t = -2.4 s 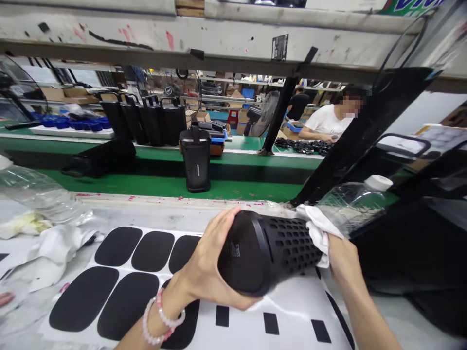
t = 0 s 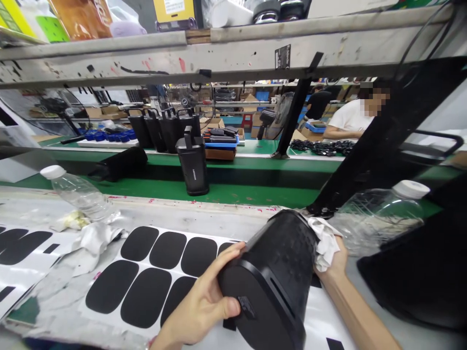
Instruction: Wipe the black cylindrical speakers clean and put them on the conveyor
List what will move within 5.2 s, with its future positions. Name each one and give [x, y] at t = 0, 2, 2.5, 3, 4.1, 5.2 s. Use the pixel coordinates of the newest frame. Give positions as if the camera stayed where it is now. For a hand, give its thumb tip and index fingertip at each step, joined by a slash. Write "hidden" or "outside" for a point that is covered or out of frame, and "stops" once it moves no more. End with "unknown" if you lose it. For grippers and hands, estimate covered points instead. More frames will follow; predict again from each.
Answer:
black cylindrical speaker: [276, 277] [276, 232] [296, 223] [264, 231] [293, 239] [286, 257]
white cloth: [323, 241] [348, 225] hidden hidden [319, 183] hidden
left hand: [237, 307]/[238, 253] [300, 245]/[236, 200] [278, 256]/[298, 246] [281, 249]/[231, 204] [291, 273]/[248, 203] [233, 238]/[241, 251]
right hand: [325, 227]/[319, 227] [342, 222]/[322, 221] unknown

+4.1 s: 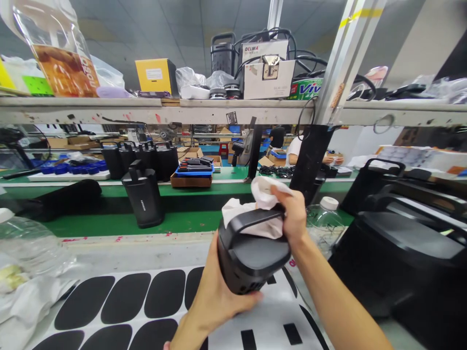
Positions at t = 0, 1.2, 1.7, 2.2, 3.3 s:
black cylindrical speaker: [250, 255] [257, 279] [204, 257] [217, 224] [224, 188]
white cloth: [259, 206] hidden hidden [301, 182] [223, 204]
left hand: [254, 291]/[217, 228] [206, 266]/[216, 281] [164, 268]/[166, 253] [157, 222]/[167, 219] [178, 234]/[185, 225]

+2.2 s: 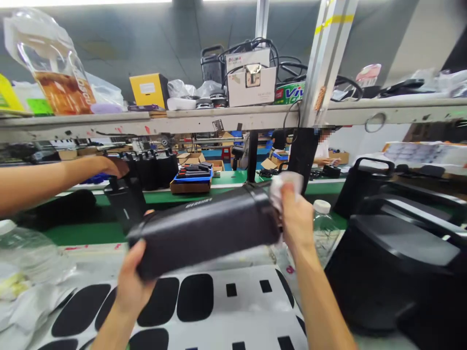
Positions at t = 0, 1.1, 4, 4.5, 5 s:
black cylindrical speaker: [204, 233] [216, 196] [188, 213] stops
white cloth: [285, 190] [216, 212] [298, 279] [311, 299] [311, 263]
black cylindrical speaker: [383, 272] [383, 272] hidden [242, 285] [249, 277]
left hand: [147, 233]/[158, 229] [171, 244]/[179, 235] unknown
right hand: [288, 191]/[272, 205] [207, 211]/[210, 210] [321, 271]/[303, 254] [301, 293]/[301, 297] [313, 255]/[310, 264]

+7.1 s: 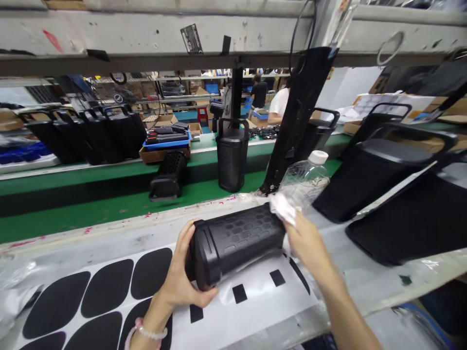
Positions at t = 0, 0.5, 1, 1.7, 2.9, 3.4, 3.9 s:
white cloth: [283, 210] [292, 237] [298, 229] [302, 214] [318, 237] [325, 254] [325, 236]
black cylindrical speaker: [239, 243] [238, 239] [236, 244] [244, 247] [256, 251] stops
left hand: [211, 281]/[188, 226] [179, 231]/[186, 216] [190, 242]/[190, 218] [214, 288]/[208, 240] [213, 284]/[203, 225] [215, 285]/[199, 222] [210, 280]/[203, 223]
right hand: [280, 217]/[273, 214] [291, 224]/[288, 220] [284, 236]/[287, 223] [297, 226]/[290, 205] [315, 224]/[308, 233] [320, 254]/[319, 239] [318, 237]/[319, 226]

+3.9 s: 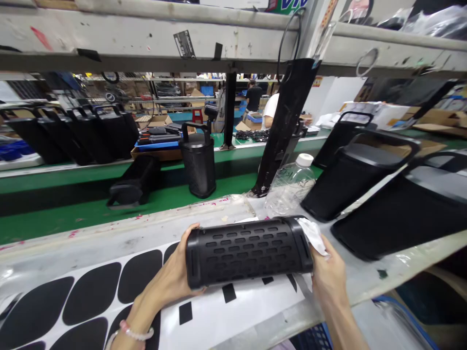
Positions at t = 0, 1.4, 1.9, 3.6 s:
white cloth: [312, 235] [218, 270] [284, 211] [361, 212]
black cylindrical speaker: [250, 252] [211, 211] [229, 238] [242, 222]
left hand: [201, 281]/[195, 224] [209, 239]/[172, 189] [235, 273]/[190, 212] [170, 222]/[175, 209]
right hand: [306, 236]/[308, 226] [228, 275]/[197, 255] [272, 214]/[253, 194] [356, 185]/[325, 186]

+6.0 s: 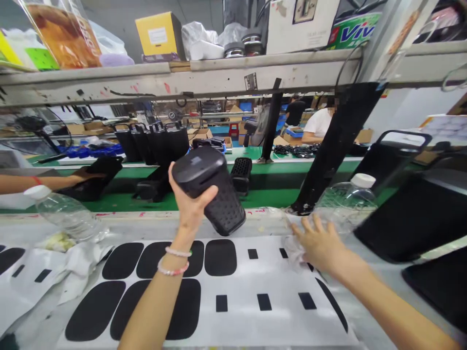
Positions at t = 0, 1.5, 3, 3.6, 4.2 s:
white cloth: [296, 245] [310, 254] hidden hidden hidden
black cylindrical speaker: [212, 190] [211, 188] [255, 234] stops
black rounded adhesive pad: [220, 258] [219, 256] [336, 229] [309, 223] [306, 221]
left hand: [212, 185]/[179, 162] [214, 179]/[177, 163] [273, 267]/[260, 194] [277, 270]/[260, 192] [272, 263]/[257, 196]
right hand: [301, 245]/[278, 229] [236, 255]/[231, 258] [342, 238]/[351, 241] [321, 232]/[340, 240] [321, 232]/[338, 239]

